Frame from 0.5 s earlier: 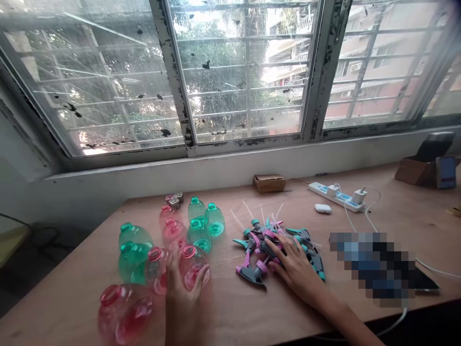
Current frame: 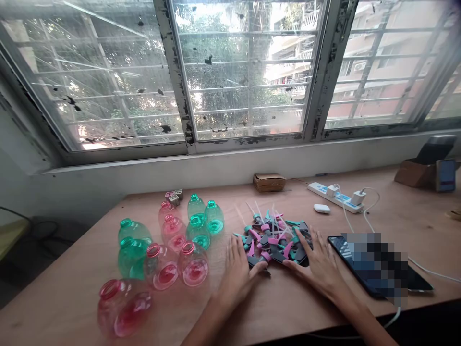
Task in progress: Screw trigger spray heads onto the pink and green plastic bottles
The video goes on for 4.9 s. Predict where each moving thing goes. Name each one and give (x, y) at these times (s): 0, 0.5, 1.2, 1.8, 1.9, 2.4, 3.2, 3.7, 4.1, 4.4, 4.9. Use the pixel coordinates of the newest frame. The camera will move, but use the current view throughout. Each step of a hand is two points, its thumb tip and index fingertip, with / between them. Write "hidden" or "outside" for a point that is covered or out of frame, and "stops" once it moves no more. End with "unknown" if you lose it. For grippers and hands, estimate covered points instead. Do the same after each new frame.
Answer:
pink plastic bottle: (193, 264) (193, 264) (193, 264) (193, 264) (193, 264) (193, 264) (209, 264) (214, 269) (231, 274) (229, 274) (242, 275)
pink and grey trigger spray head: (257, 260) (261, 249) (261, 249) (261, 249) (261, 249) (261, 249) (262, 281) (314, 266) (315, 268) (317, 268) (291, 268)
pile of trigger spray heads: (277, 241) (280, 232) stops
left hand: (267, 262)/(241, 238) (256, 270)/(244, 245) (235, 295)/(233, 269) (235, 296)/(234, 267) (235, 296)/(234, 267) (217, 291)/(209, 269) (214, 275)/(192, 263) (216, 277)/(198, 260) (228, 285)/(214, 260) (227, 283)/(213, 260) (235, 294)/(223, 268)
right hand: (286, 258)/(295, 229) (292, 267)/(293, 246) (251, 293)/(245, 267) (251, 293)/(244, 266) (255, 290)/(247, 263) (259, 286)/(252, 261) (258, 286)/(256, 275) (330, 267)/(311, 251) (330, 260)/(315, 249) (330, 259)/(315, 249) (298, 257)/(278, 259)

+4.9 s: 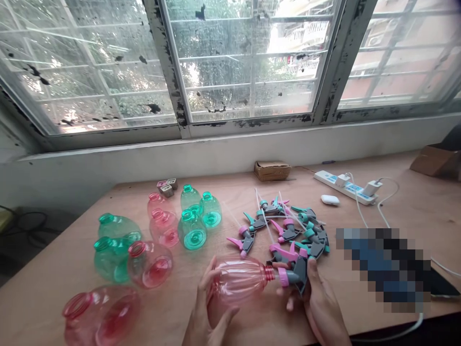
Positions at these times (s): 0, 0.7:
pink and grey trigger spray head: (296, 272) (292, 283)
right hand: (306, 261)/(281, 260) (269, 294)/(270, 282)

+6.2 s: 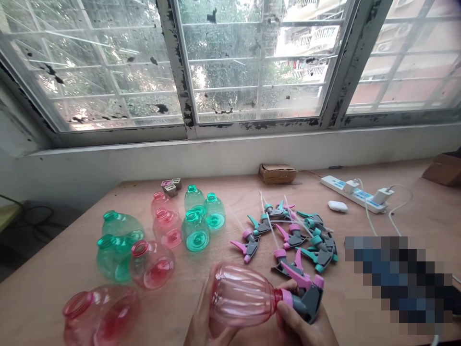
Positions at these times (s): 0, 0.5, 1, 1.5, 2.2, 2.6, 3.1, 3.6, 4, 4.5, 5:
left hand: (242, 321)/(216, 269) (240, 318)/(220, 270) (241, 323)/(217, 269) (243, 329)/(219, 271) (238, 316)/(219, 269) (238, 320)/(218, 272) (243, 332)/(215, 271) (238, 319)/(217, 270) (236, 315)/(219, 272) (235, 323)/(216, 272) (241, 328)/(216, 270)

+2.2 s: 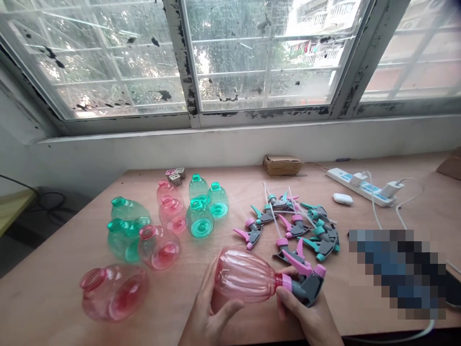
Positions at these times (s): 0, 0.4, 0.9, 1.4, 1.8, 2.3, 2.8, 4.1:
left hand: (239, 295)/(221, 253) (239, 298)/(220, 256) (243, 309)/(217, 255) (239, 297)/(220, 254) (237, 294)/(221, 256) (236, 301)/(219, 256) (241, 305)/(218, 254) (241, 307)/(220, 255)

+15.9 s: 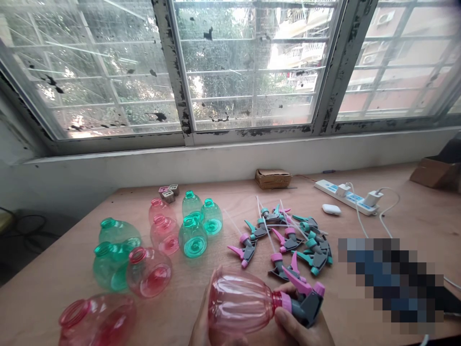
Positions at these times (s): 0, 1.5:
left hand: (244, 334)/(217, 271) (242, 324)/(217, 273)

